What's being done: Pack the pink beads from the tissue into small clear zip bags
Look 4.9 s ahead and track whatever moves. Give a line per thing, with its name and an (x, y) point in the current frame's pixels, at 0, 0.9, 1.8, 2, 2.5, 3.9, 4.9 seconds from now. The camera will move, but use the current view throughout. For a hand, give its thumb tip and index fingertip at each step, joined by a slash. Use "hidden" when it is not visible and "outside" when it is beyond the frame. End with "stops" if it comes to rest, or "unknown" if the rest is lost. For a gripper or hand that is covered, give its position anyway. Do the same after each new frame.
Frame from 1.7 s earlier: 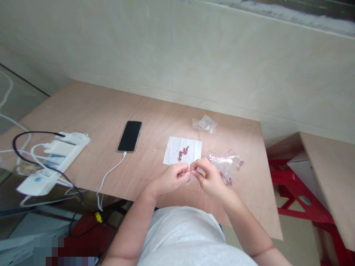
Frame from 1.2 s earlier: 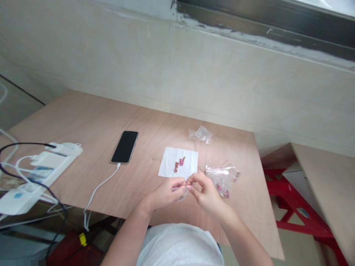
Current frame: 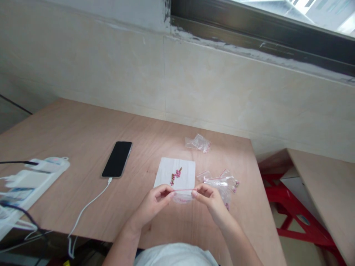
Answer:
small clear zip bag: (183, 196) (217, 195) stops
small clear zip bag: hidden hidden (211, 146) (198, 181) (186, 199) (178, 208) (176, 211)
left hand: (175, 194)/(176, 197) (177, 195)/(176, 201) (170, 191)/(173, 196) (184, 202)/(188, 191) (181, 205)/(184, 205) (176, 213)/(182, 196) (180, 233)/(185, 201)
right hand: (193, 193)/(195, 195) (236, 173)/(238, 171) (212, 151)/(209, 151) (198, 178)/(194, 179) (192, 195)/(190, 195) (179, 216)/(183, 225) (182, 206)/(186, 216)

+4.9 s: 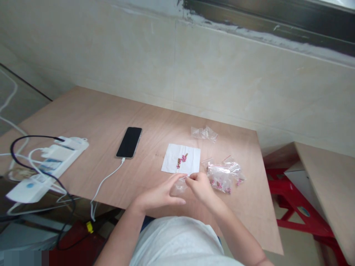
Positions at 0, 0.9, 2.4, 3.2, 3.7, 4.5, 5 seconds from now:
small clear zip bag: (181, 184) (169, 172) stops
left hand: (184, 200)/(189, 177) (172, 176)/(172, 164) (172, 174)/(174, 164) stops
right hand: (187, 181)/(189, 189) (186, 161)/(187, 161) (187, 157)/(187, 159) (180, 164)/(178, 162) (187, 161)/(185, 159) (184, 162)/(184, 159) (184, 160)/(184, 160)

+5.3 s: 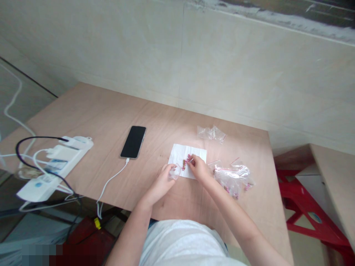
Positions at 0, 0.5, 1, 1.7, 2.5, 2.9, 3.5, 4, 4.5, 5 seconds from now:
small clear zip bag: (175, 173) (177, 173) (174, 173) (175, 173) (175, 173) (175, 174) (184, 178) (191, 176) (201, 185) (198, 188)
left hand: (175, 177)/(177, 167) (179, 177)/(181, 167) (175, 178)/(177, 167) (178, 178)/(179, 168) (177, 179)/(178, 168) (177, 179)/(178, 169) (188, 181)/(189, 171) (197, 187)/(190, 168) (195, 195)/(194, 183) (197, 182)/(197, 185)
right hand: (189, 162)/(189, 161) (182, 172)/(180, 171) (189, 163)/(186, 162) (190, 160)/(188, 158) (194, 155)/(191, 156) (197, 163)/(194, 163) (190, 179)/(187, 178) (201, 182)/(198, 183) (214, 179)/(216, 171) (203, 183)/(202, 183)

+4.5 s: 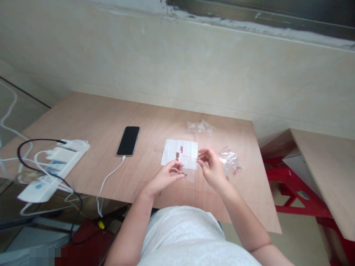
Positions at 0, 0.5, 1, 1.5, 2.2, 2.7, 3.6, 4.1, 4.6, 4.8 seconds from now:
small clear zip bag: (189, 167) (186, 169) (186, 170) (186, 170) (182, 171) (185, 169) (208, 164) hidden hidden hidden
left hand: (184, 176)/(183, 167) (184, 163)/(185, 167) (183, 164)/(184, 167) (180, 164)/(180, 167) (184, 164)/(183, 169) (182, 163)/(181, 168) (180, 164)/(181, 169) (174, 163)/(174, 168) (174, 162)/(175, 168) (177, 164)/(180, 165)
right hand: (199, 160)/(200, 153) (190, 164)/(190, 165) (190, 162)/(191, 163) (193, 162)/(194, 164) (186, 164)/(186, 165) (187, 163)/(188, 164) (215, 157)/(212, 154) (212, 138)/(214, 131) (210, 133)/(209, 135) (209, 138)/(208, 140)

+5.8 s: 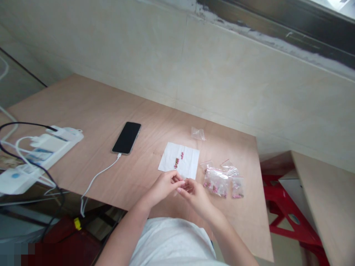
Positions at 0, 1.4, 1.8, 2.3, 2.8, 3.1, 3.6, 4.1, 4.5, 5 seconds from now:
small clear zip bag: (181, 185) (183, 190) (183, 190) (182, 182) (184, 182) (182, 181) (180, 185) (168, 172) (166, 170) (170, 165)
left hand: (185, 183)/(182, 184) (187, 183)/(184, 187) (186, 186)/(182, 189) (176, 184)/(180, 177) (177, 183)/(183, 180) (177, 183)/(184, 177) (180, 189)/(187, 180) (172, 178)/(172, 166) (169, 175)/(170, 164) (172, 170)/(173, 160)
right hand: (178, 189)/(178, 188) (183, 183)/(181, 193) (186, 184)/(185, 194) (185, 188)/(185, 193) (183, 184)/(183, 189) (183, 184)/(182, 190) (186, 184)/(188, 195) (188, 159)/(188, 161) (185, 152)/(184, 153) (177, 161)/(174, 163)

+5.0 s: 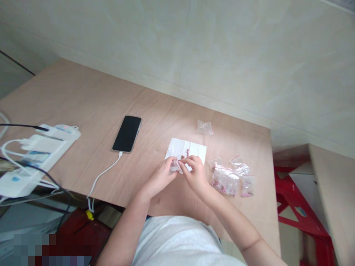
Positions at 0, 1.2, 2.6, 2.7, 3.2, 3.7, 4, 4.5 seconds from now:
right hand: (183, 163)/(180, 164) (184, 157)/(182, 156) (188, 155)/(189, 155) (188, 154)/(189, 155) (190, 157)/(187, 154) (182, 159)/(180, 157) (184, 158)/(182, 157) (185, 159)/(184, 158)

